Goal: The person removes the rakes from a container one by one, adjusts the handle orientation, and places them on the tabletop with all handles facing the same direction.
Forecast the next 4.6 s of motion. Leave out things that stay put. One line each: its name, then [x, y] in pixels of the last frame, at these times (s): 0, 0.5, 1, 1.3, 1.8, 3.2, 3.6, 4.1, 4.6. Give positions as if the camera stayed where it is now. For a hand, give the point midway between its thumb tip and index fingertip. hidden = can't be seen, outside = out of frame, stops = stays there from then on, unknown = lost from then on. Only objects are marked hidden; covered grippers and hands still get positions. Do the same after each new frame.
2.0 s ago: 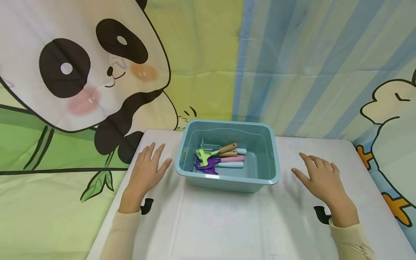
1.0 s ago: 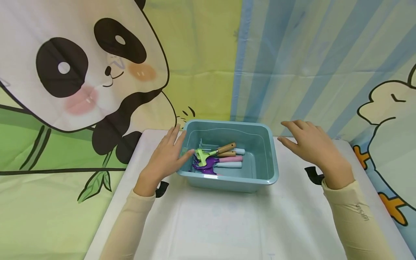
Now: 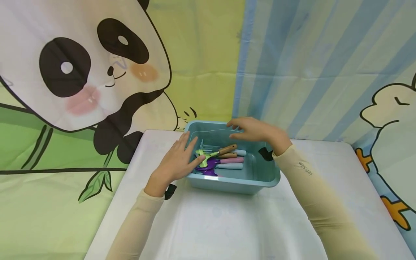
green rake with wooden handle: [217, 153] [217, 153] [216, 153] [216, 153] [217, 154] [221, 162] [221, 158] [229, 145] [241, 136]
right hand: [227, 133] [216, 142] [217, 149] [217, 150] [218, 151] [228, 164] [229, 162] [236, 151] [250, 144]

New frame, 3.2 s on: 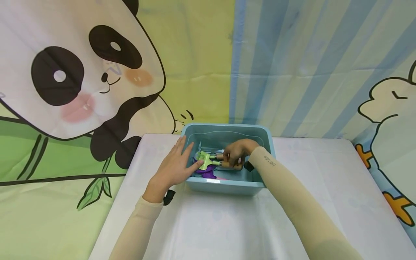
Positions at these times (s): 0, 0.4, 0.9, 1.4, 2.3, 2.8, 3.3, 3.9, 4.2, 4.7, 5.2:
green rake with wooden handle: [218, 163] [218, 160] [225, 147] [236, 137] [286, 140] [292, 150] [285, 155] [282, 156] stops
right hand: [226, 165] [227, 163] [233, 152] [246, 144] [289, 149] [292, 159] [285, 164] [282, 165] [282, 165] [284, 163] [287, 149]

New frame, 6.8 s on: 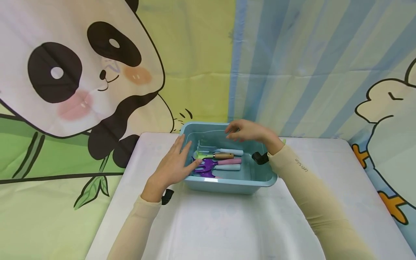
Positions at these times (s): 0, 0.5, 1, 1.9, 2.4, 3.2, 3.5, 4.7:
purple rake with pink handle: [217, 162] [217, 162] [217, 162] [219, 166] [220, 169] [225, 161] [226, 153] [255, 136]
right hand: [224, 135] [218, 149] [220, 159] [221, 167] [225, 170] [230, 164] [229, 158] [255, 141]

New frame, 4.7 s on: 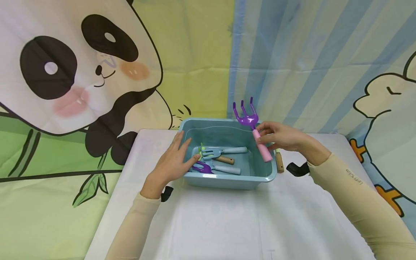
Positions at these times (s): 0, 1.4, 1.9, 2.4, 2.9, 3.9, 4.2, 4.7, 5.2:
purple rake with pink handle: [255, 132] [300, 152] [300, 156] stops
right hand: [255, 137] [299, 157] [299, 161] [300, 161] [300, 160] [282, 133] [266, 125] [226, 133] [213, 151]

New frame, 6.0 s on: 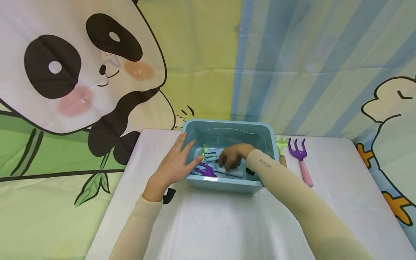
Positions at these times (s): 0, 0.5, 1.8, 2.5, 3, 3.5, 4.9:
purple rake with pink handle: [214, 175] [214, 175] [218, 175] [223, 173] [224, 162] [233, 143] [326, 147]
right hand: [221, 169] [222, 176] [220, 181] [225, 177] [225, 167] [234, 149] [322, 151]

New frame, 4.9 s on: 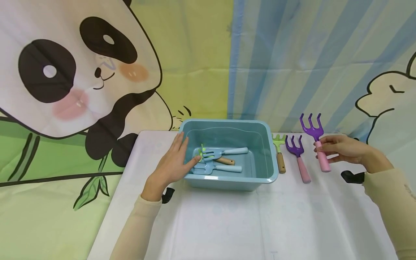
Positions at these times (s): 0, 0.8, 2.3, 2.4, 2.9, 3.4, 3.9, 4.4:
purple rake with pink handle: [318, 142] [322, 157] [317, 161] stops
right hand: [317, 147] [320, 162] unknown

